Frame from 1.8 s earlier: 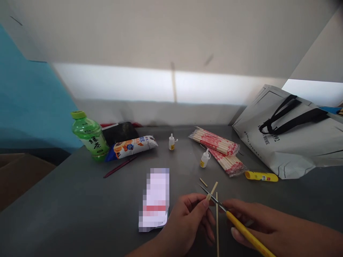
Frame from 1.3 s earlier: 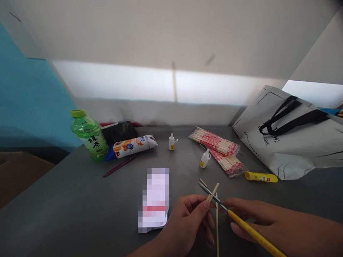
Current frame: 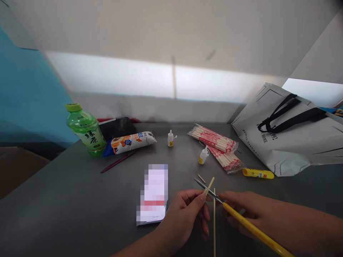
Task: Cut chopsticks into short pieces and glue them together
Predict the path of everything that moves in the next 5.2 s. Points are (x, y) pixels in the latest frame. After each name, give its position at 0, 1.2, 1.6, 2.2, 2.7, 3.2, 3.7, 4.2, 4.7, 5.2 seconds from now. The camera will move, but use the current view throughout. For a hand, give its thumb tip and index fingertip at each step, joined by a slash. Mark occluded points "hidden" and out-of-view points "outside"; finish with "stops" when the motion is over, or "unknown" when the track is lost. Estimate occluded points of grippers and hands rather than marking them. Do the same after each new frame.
scissors with yellow and red handles: hidden (230, 206) (230, 201) (227, 203) (224, 205) (234, 200) (236, 207) (240, 206) (243, 204) (241, 191)
short chopstick piece: (205, 193) (203, 192) (202, 190) (201, 190) (203, 193) (194, 190) (196, 191) (195, 190) (196, 192) (193, 184)
short chopstick piece: (211, 183) (207, 182) (207, 179) (204, 181) (200, 176) stops
left hand: (212, 193)/(212, 205) (210, 193)/(210, 204) (208, 191)/(209, 199) (206, 190)/(208, 197) (210, 192)/(210, 201) (198, 185)/(199, 193) (200, 184)/(200, 193) (199, 185)/(199, 194) (201, 185)/(201, 195) (200, 181)/(201, 188)

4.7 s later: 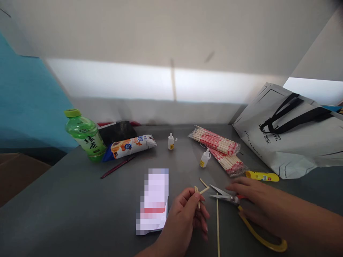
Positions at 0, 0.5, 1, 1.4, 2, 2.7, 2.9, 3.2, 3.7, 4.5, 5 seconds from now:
scissors with yellow and red handles: (248, 211) (246, 199) stops
short chopstick piece: (198, 198) (194, 190) (197, 190) (199, 189) (202, 190) (203, 192) (205, 191) (207, 194) (207, 194) (206, 199) (207, 200)
short chopstick piece: (204, 190) (204, 188) (204, 186) (201, 192) (205, 191) (205, 193) (207, 192) (209, 195) (209, 194) (209, 199) (209, 200)
left hand: (203, 191)/(203, 201) (202, 187)/(203, 194) (207, 191)/(206, 188) (207, 192)/(209, 186) (204, 192)/(206, 189) (206, 193)/(209, 193) (211, 195)/(213, 189) (218, 203)/(215, 190) (216, 201)/(212, 194) (215, 210)/(216, 198) (216, 212)/(213, 198)
right hand: (240, 212)/(227, 198) (204, 189)/(199, 194) (206, 188)/(199, 181) (203, 190)/(202, 191) (206, 185)/(208, 187) (206, 188)/(205, 188) (208, 186)/(207, 185) (208, 188)/(208, 188) (209, 190)/(206, 187) (208, 193)/(205, 193) (208, 193)/(204, 193)

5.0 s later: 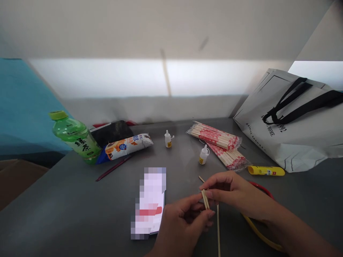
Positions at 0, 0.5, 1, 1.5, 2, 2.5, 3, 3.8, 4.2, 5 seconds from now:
scissors with yellow and red handles: (248, 205) (248, 205) (248, 205) (255, 201) stops
short chopstick piece: (204, 200) (202, 199) (199, 196) (201, 198) (204, 203) (207, 193) (208, 200) (208, 200) (206, 204) (206, 204)
short chopstick piece: (207, 200) (205, 199) (203, 195) (205, 197) (207, 203) (210, 194) (211, 200) (211, 201) (209, 205) (210, 209)
left hand: (215, 213)/(212, 197) (214, 209)/(213, 200) (211, 203)/(207, 202) (211, 207)/(210, 205) (212, 212)/(213, 212) (212, 202)/(212, 191) (218, 210)/(219, 202) (215, 207)/(212, 202) (192, 186)/(194, 206) (194, 189)/(194, 212)
right hand: (205, 194)/(201, 193) (205, 196)/(199, 197) (221, 200)/(211, 177) (219, 184)/(211, 175) (206, 197)/(204, 200) (207, 184)/(209, 184) (210, 195)/(210, 197) (208, 189)/(209, 196) (206, 195)/(206, 199) (211, 186)/(204, 178)

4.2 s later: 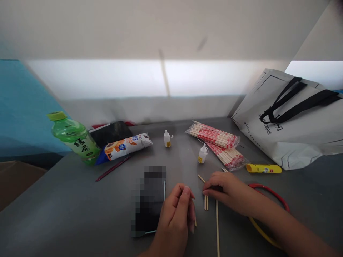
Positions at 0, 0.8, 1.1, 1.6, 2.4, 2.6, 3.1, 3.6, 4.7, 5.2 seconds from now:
scissors with yellow and red handles: (252, 199) (252, 199) (252, 199) (252, 199) (252, 201) (252, 199) (262, 209) (239, 199) (214, 190) (214, 192)
long wooden chopstick: (218, 226) (218, 226) (218, 226) (218, 226) (214, 230) (210, 226) (208, 226) (208, 233) (208, 237) (211, 237)
left hand: (191, 185)/(193, 204) (193, 187)/(194, 209) (201, 197)/(200, 209) (197, 221)/(209, 213) (204, 250)/(204, 236) (200, 247)/(200, 232) (198, 243)/(199, 233) (196, 223)/(198, 227) (201, 212)/(203, 216) (200, 212)/(202, 216)
right hand: (205, 193)/(205, 197) (209, 184)/(203, 177) (214, 187)/(208, 190) (210, 206)/(206, 202) (254, 210)/(244, 189) (249, 201)/(247, 185) (257, 211)/(251, 197) (229, 203)/(223, 186) (208, 202)/(204, 189) (206, 203)/(203, 187)

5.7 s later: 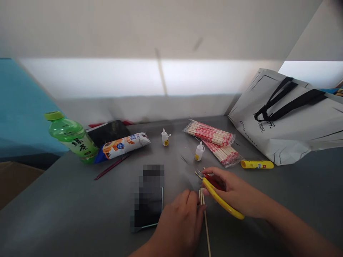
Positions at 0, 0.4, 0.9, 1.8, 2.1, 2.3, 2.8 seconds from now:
left hand: (199, 207)/(199, 212) (208, 230)/(199, 226) (197, 212)/(199, 212) (195, 204)/(197, 208) (204, 214)/(198, 216) (205, 220)/(198, 223) (204, 219)/(197, 222)

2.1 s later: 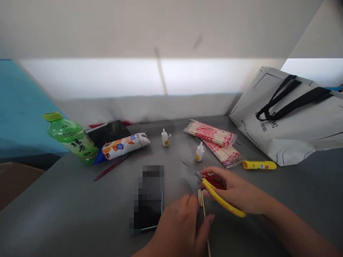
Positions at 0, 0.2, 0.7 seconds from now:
left hand: (204, 217)/(199, 218) (206, 223)/(198, 225) (205, 221)/(198, 225)

